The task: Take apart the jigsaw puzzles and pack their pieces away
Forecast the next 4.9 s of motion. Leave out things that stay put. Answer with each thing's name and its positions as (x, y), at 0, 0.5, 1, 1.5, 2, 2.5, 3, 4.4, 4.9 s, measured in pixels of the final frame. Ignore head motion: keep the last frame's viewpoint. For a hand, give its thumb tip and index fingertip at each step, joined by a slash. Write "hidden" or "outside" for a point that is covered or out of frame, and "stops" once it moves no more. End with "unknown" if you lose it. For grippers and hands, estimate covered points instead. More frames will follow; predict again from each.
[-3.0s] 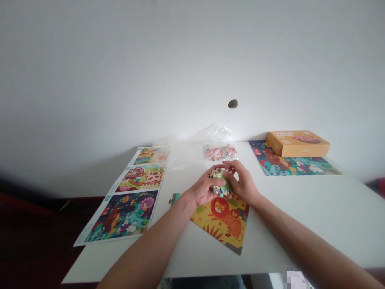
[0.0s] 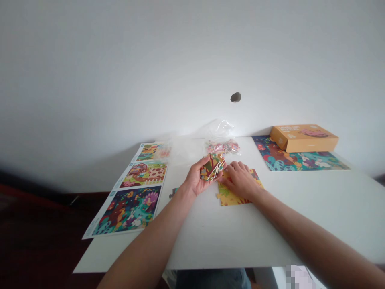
stack of jigsaw pieces: (213, 169) (207, 167) (220, 169) (224, 172) (215, 166) (204, 160) (204, 163) (210, 164) (210, 164)
yellow lion jigsaw section: (239, 187) (241, 195) (243, 190) (245, 195) (240, 185) (236, 179) (237, 179) (240, 182) (241, 184)
left hand: (210, 158)/(216, 157) (212, 158)/(206, 155) (230, 174)/(223, 160) (235, 181)/(228, 163) (224, 170)/(218, 157) (215, 163)/(203, 149) (216, 166)/(202, 151) (221, 170)/(209, 151) (219, 167)/(208, 152)
right hand: (222, 177)/(225, 171) (221, 172)/(230, 177) (233, 161)/(236, 169) (242, 159)/(239, 163) (233, 167)/(233, 153) (227, 181)/(232, 181) (233, 181)/(231, 185) (237, 182)/(246, 185) (236, 184)/(246, 188)

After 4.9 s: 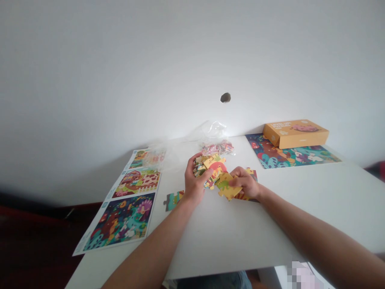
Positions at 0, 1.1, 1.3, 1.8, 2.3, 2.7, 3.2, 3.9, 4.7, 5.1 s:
stack of jigsaw pieces: (203, 167) (214, 172) (219, 175) (215, 179) (216, 181) (215, 180) (216, 182) (214, 176) stops
yellow lion jigsaw section: (236, 185) (243, 191) (242, 187) (239, 185) (240, 174) (238, 170) (232, 172) (233, 165) stops
left hand: (212, 169)/(201, 155) (222, 182)/(215, 162) (224, 186)/(222, 168) (217, 177)/(220, 173) (220, 181)/(222, 175) (216, 179)/(220, 174) (215, 179)/(221, 178) (213, 175)/(219, 172) (211, 174)/(217, 168) (212, 176)/(217, 168)
right hand: (230, 186)/(241, 188) (231, 185)/(231, 159) (245, 200)/(243, 172) (236, 197)/(240, 168) (241, 162)/(242, 161) (238, 161)/(240, 162) (230, 164)/(233, 163) (236, 155)/(240, 160) (227, 164)/(232, 167) (226, 166)/(230, 167)

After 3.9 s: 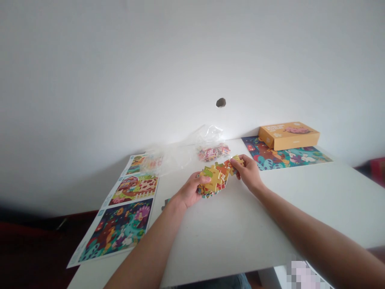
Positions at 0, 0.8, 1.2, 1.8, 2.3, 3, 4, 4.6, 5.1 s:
stack of jigsaw pieces: (211, 180) (211, 178) (211, 179) (211, 180) (217, 178) (218, 179) (217, 177) (220, 175) (230, 159)
small teal jigsaw section: (167, 204) (167, 204) (167, 204) (167, 204) (167, 204) (167, 204) (167, 204) (180, 206) (221, 175)
right hand: (232, 159)/(236, 163) (224, 167)/(229, 170) (223, 169)/(228, 170) (226, 164)/(228, 164) (223, 194)/(218, 167) (219, 195)/(218, 163) (216, 191)/(215, 169) (218, 186)/(220, 166) (224, 170)/(233, 156)

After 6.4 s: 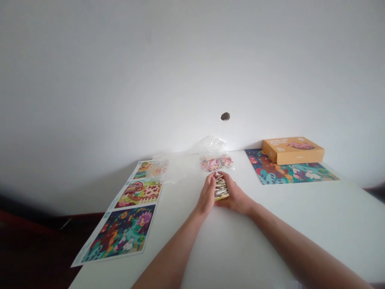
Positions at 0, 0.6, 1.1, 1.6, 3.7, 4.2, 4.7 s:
stack of jigsaw pieces: (221, 186) (219, 190) (219, 190) (219, 190) hidden (223, 186) (202, 172)
clear plastic bag: (171, 166) (171, 166) (173, 165) hidden (244, 185) (232, 191) (211, 178)
left hand: (212, 176)/(216, 173) (192, 174)/(185, 167) (175, 174)/(163, 173) unknown
right hand: (216, 204)/(217, 174) (217, 203)/(218, 182) stops

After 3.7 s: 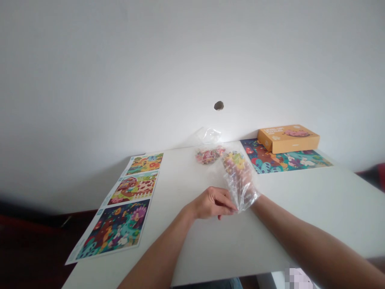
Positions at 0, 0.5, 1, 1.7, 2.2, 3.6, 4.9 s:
stack of jigsaw pieces: hidden (218, 178) (196, 165) (174, 157) stops
clear plastic bag: (238, 176) (226, 182) (206, 170) (173, 148) stops
dark blue forest jigsaw puzzle: (283, 156) (283, 156) (283, 156) (283, 156) (283, 156) (272, 172) (248, 217)
orange puzzle box: (288, 138) (288, 138) (288, 138) (288, 138) (288, 138) (279, 155) (271, 202)
left hand: (234, 217)/(236, 212) (210, 178)/(214, 169) (198, 167)/(201, 163) (179, 165)/(174, 162) (179, 169)/(166, 163) (207, 190)/(212, 180) (206, 191)/(209, 179)

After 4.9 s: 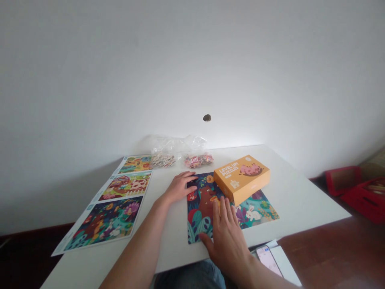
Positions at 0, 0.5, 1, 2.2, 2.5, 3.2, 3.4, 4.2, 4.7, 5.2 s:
dark blue forest jigsaw puzzle: (229, 202) (229, 202) (229, 202) (229, 202) (229, 202) (229, 202) (229, 202) (226, 204) (212, 208) (211, 209)
orange puzzle box: (242, 178) (242, 179) hidden (239, 156) (248, 146) (232, 154) (233, 152) (238, 154) stops
left hand: (195, 188)/(198, 178) (195, 187)/(198, 179) (196, 187)/(198, 179) (197, 188)/(199, 180) (195, 189)/(199, 180) (197, 188)/(199, 180) (196, 189)/(199, 180) (188, 183)/(196, 176) (198, 184)/(197, 176) (198, 184)/(197, 176)
right hand: (203, 234)/(213, 204) (265, 168)/(274, 166) unknown

